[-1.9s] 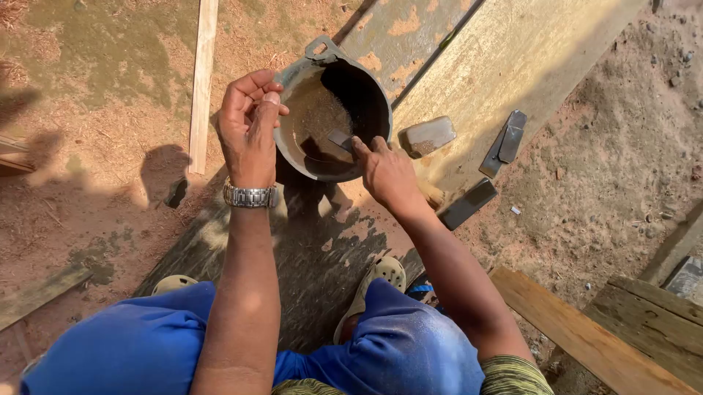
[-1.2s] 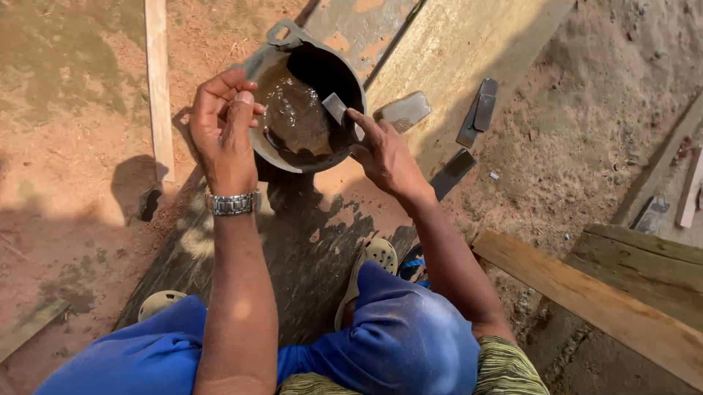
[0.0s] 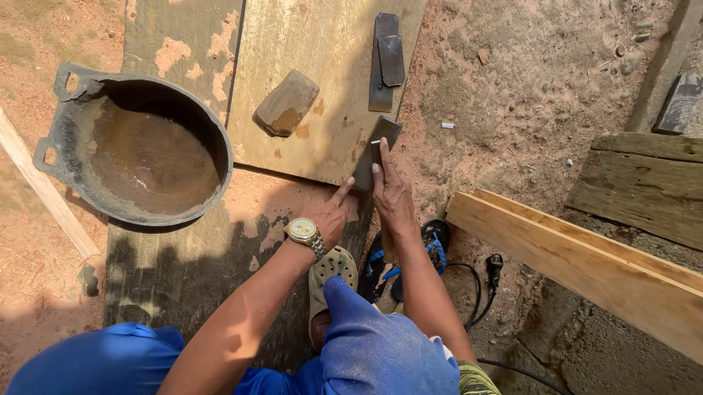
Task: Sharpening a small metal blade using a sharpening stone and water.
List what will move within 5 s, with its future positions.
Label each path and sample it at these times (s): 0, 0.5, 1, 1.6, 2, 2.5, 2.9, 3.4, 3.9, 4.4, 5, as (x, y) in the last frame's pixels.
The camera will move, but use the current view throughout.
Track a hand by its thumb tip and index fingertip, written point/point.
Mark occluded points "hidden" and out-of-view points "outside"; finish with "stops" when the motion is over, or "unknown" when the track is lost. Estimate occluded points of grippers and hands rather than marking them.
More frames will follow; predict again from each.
chisel with wooden handle: (383, 202) (396, 207) (398, 199) (407, 186) (395, 208) (415, 182) (408, 187) (409, 190) (399, 209) (415, 180) (415, 179)
left hand: (337, 220)/(339, 215) (337, 220)/(336, 222) (339, 220)/(336, 225) (352, 222)/(356, 210) (346, 223)/(347, 222) (345, 228)/(345, 229) (350, 222)/(347, 224) (350, 218)/(347, 220) (350, 217)/(349, 217) (349, 222)/(347, 227) (349, 220)/(350, 218)
right hand: (377, 167)/(387, 140) (389, 160)/(398, 131) (389, 166)/(397, 139) (395, 157)/(402, 130) (387, 172)/(394, 144) (400, 155)/(406, 130) (400, 151)/(409, 125) (403, 158)/(409, 135) (383, 177)/(387, 151) (406, 144)/(413, 120) (407, 142)/(412, 118)

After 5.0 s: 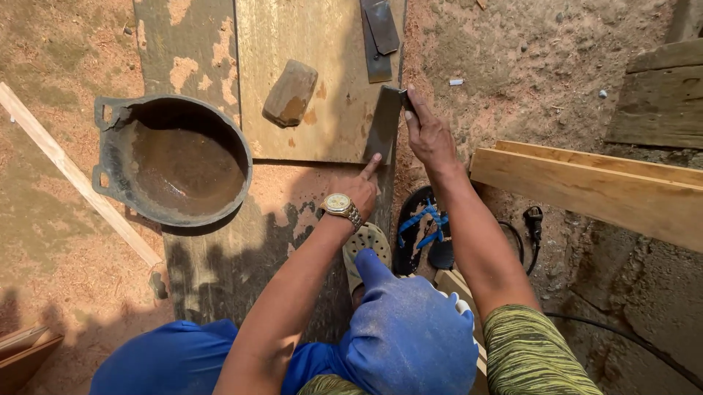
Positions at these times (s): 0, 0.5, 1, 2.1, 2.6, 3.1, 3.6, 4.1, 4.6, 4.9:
chisel with wooden handle: (423, 148) (422, 192) (373, 239) (363, 244) (349, 234) (241, 156) (233, 161) (398, 176) stops
left hand: (365, 200)/(367, 198) (359, 198)/(370, 185) (349, 206)/(351, 179) (340, 204)/(348, 192) (302, 199)/(304, 181) (110, 267)/(111, 254) (94, 264)/(108, 250) outside (206, 321)/(200, 283) (202, 325)/(195, 281)
right hand: (408, 113)/(410, 88) (420, 142)/(407, 131) (370, 204)/(359, 216) (358, 219)/(345, 221) (337, 212)/(329, 214) (198, 154)/(199, 146) (198, 149)/(205, 140) (374, 154)/(382, 123) (379, 150)/(387, 121) (375, 145)/(384, 118)

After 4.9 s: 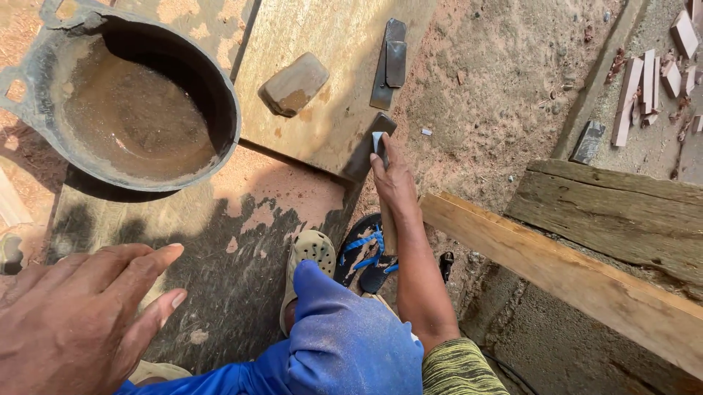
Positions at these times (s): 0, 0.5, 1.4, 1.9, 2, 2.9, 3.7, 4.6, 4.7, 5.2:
chisel with wooden handle: (384, 194) (384, 195) (401, 183) (386, 200) (401, 185) (390, 198) (387, 189) (400, 184) (382, 199) (404, 182)
left hand: (172, 304)/(169, 249) (173, 316)/(168, 260) (181, 316)/(173, 259) (190, 316)/(182, 259) (189, 324)/(181, 266) (192, 315)/(187, 258) (191, 317)/(188, 260) (195, 317)/(191, 258) (193, 315)/(189, 259) (189, 327)/(184, 271)
right hand: (373, 156)/(386, 133) (373, 156)/(384, 135) (385, 151)/(394, 131) (363, 170)/(369, 143) (386, 155)/(394, 137) (377, 158)/(388, 136) (383, 144)/(390, 131) (392, 149)/(397, 130) (374, 154)/(384, 132) (390, 150)/(398, 131)

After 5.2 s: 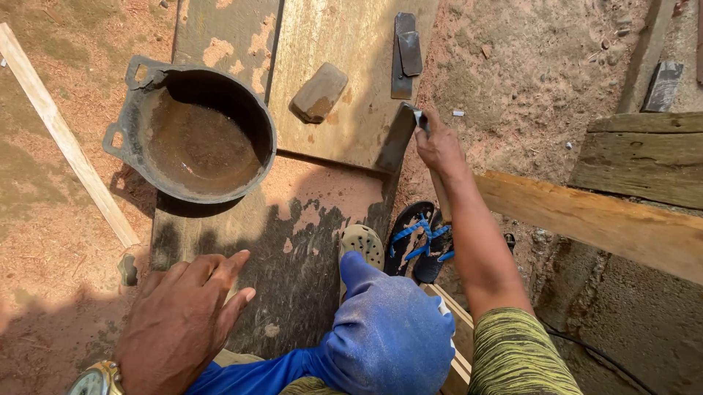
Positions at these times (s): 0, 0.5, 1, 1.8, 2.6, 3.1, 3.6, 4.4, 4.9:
chisel with wooden handle: (435, 167) (417, 186) (430, 169) (445, 163) (431, 163) (424, 174) (434, 162) (424, 184) (432, 175)
left hand: (247, 307)/(239, 262) (249, 293)/(242, 248) (248, 302)/(241, 258) (253, 297)/(242, 253) (257, 293)/(251, 252) (260, 290)/(252, 250) (262, 294)/(255, 252) stops
right hand: (415, 138)/(421, 118) (395, 151)/(399, 129) (414, 134)/(419, 118) (445, 119)/(437, 116) (418, 136)/(417, 117) (406, 148)/(401, 129) (420, 133)/(416, 117) (402, 158)/(397, 139) (400, 163)/(403, 131)

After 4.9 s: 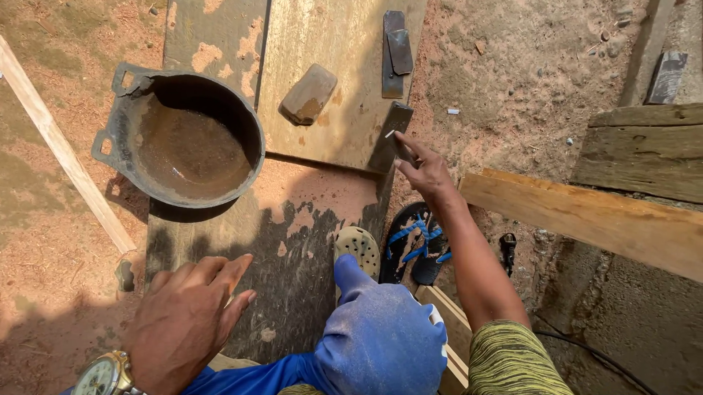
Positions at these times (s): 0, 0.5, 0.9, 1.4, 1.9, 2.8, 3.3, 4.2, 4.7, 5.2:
chisel with wooden handle: (423, 179) (432, 169) (424, 179) (433, 167) (418, 181) (412, 172) (402, 195) (410, 178) (421, 175) (405, 187)
right hand: (391, 167)/(393, 135) (410, 143)/(407, 126) (396, 151)/(402, 132) (402, 147)/(403, 133) (397, 155)/(399, 139) (394, 139)/(405, 126) (379, 154)/(386, 141) (394, 140)/(401, 128) (398, 143)/(405, 131) (387, 153)/(392, 141)

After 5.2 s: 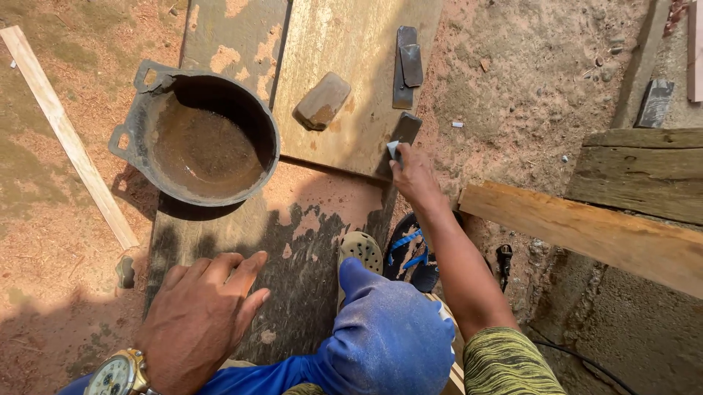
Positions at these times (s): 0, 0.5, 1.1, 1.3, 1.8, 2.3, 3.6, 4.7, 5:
chisel with wooden handle: (413, 191) (430, 175) (429, 179) (414, 189) (417, 179) (423, 180) (434, 178) (283, 159) (258, 142)
left hand: (263, 297)/(258, 254) (263, 309)/(262, 260) (265, 300)/(264, 253) (266, 297)/(264, 248) (267, 295)/(260, 254) (263, 295)/(258, 254) (273, 298)/(268, 253) (252, 347)/(245, 302) outside/(204, 342)
right hand: (397, 157)/(401, 145) (413, 144)/(420, 136) (407, 150)/(412, 139) (394, 158)/(400, 143) (419, 144)/(415, 138) (414, 143)/(414, 128) (412, 145)/(414, 126) (246, 160)/(227, 133) (216, 127)/(223, 120)

